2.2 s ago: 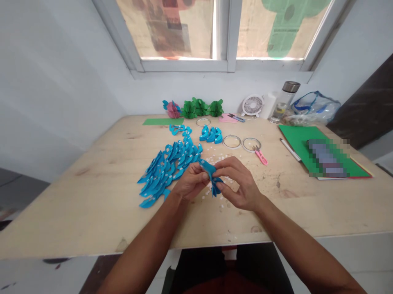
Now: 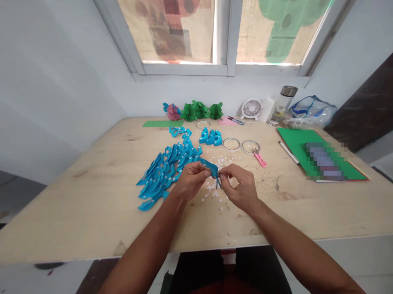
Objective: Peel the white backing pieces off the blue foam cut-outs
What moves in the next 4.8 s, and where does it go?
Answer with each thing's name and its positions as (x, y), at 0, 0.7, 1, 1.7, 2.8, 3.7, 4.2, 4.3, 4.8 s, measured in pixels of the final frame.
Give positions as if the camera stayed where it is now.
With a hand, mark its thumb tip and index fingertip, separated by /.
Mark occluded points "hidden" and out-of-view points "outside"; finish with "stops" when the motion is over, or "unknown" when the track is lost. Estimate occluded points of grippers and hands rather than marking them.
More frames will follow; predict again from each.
blue foam cut-out: (213, 170) (212, 164) (217, 165) (216, 165) (210, 162) (214, 165) (214, 169) (214, 169) (221, 162)
left hand: (213, 173)/(210, 172) (210, 166)/(209, 165) (215, 168)/(214, 166) (213, 166)/(213, 164) (208, 163)/(206, 160) (212, 165)/(209, 163) (212, 166)/(210, 164) (212, 166)/(211, 164) (217, 170)/(215, 168)
right hand: (223, 176)/(218, 179) (227, 167)/(223, 167) (219, 172)/(219, 172) (223, 165)/(221, 173) (223, 168)/(220, 163) (219, 174)/(218, 165) (219, 175)/(213, 171) (218, 174)/(214, 172) (225, 165)/(224, 161)

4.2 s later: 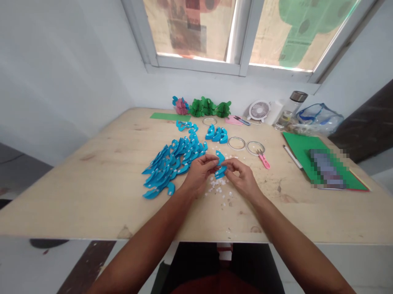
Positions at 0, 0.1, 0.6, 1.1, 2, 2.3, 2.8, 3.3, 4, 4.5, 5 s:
blue foam cut-out: (221, 165) (221, 165) (229, 159) stops
left hand: (219, 162)/(217, 160) (220, 162)/(218, 160) (225, 166)/(222, 164) (227, 169)/(226, 166) (223, 166)/(227, 167) (225, 166)/(227, 167) (224, 164)/(225, 169) (223, 164)/(224, 170) (219, 164)/(223, 164) (220, 165)/(222, 164) (220, 166)/(225, 163)
right hand: (226, 171)/(220, 167) (225, 171)/(221, 168) (232, 162)/(232, 159) stops

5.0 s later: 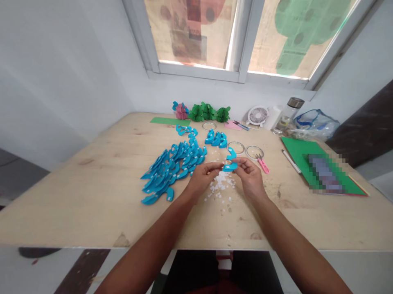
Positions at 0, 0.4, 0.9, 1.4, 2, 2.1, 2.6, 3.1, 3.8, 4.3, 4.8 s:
blue foam cut-out: (231, 163) (230, 163) (229, 164) (228, 164) (230, 163) (231, 164) (231, 160) (232, 161) (224, 168) (219, 172) (222, 176)
left hand: (220, 171)/(225, 168) (222, 168)/(226, 173) (222, 169)/(224, 174) (223, 169)/(225, 172) (226, 172)/(227, 177) (226, 172)/(228, 177) (227, 172)/(227, 177) (227, 172)/(226, 176) (222, 169)/(221, 171) (215, 162)/(214, 164) (215, 162)/(217, 163)
right hand: (233, 167)/(233, 162) (233, 168)/(233, 162) (234, 168)/(230, 162) (233, 167)/(230, 162) (232, 167)/(232, 162) (233, 167)/(232, 162) (233, 169)/(232, 161) (234, 166)/(238, 153) (224, 173)/(224, 173) (221, 178)/(224, 182) (223, 174)/(226, 180)

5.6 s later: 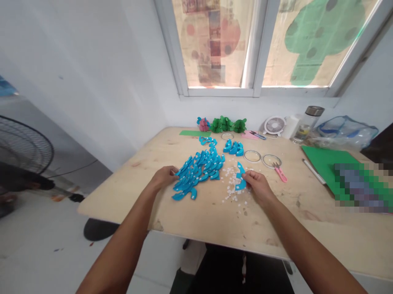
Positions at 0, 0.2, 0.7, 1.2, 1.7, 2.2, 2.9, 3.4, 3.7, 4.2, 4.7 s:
blue foam cut-out: (241, 177) (241, 177) (240, 177) (240, 174) (241, 174) (242, 171) stops
blue foam cut-out: (183, 169) (184, 167) (182, 157) (224, 172) (224, 175) (235, 182) (235, 183) (240, 178) stops
blue foam cut-out: (181, 173) (181, 173) (172, 163) (212, 180) (213, 185) (215, 185) hidden hidden hidden hidden hidden
left hand: (179, 178)/(178, 177) (178, 178)/(179, 175) (171, 167)/(171, 163) (212, 184)/(213, 180) (214, 188)/(215, 185) (215, 189)/(216, 186) (235, 176)/(236, 179) (239, 170)/(237, 171) stops

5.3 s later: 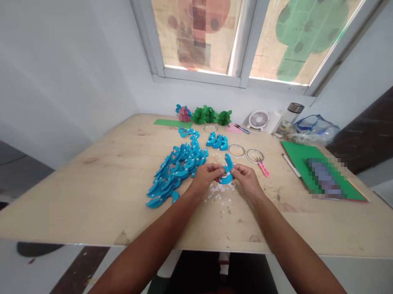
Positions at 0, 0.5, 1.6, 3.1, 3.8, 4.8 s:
left hand: (226, 171)/(225, 172) (227, 172)/(227, 174) (227, 172)/(228, 163) (226, 172)/(228, 166) stops
right hand: (229, 170)/(229, 175) (232, 167)/(230, 169) (232, 168)/(231, 168) (234, 166)/(233, 167) (233, 167)/(232, 167) (231, 170)/(230, 169)

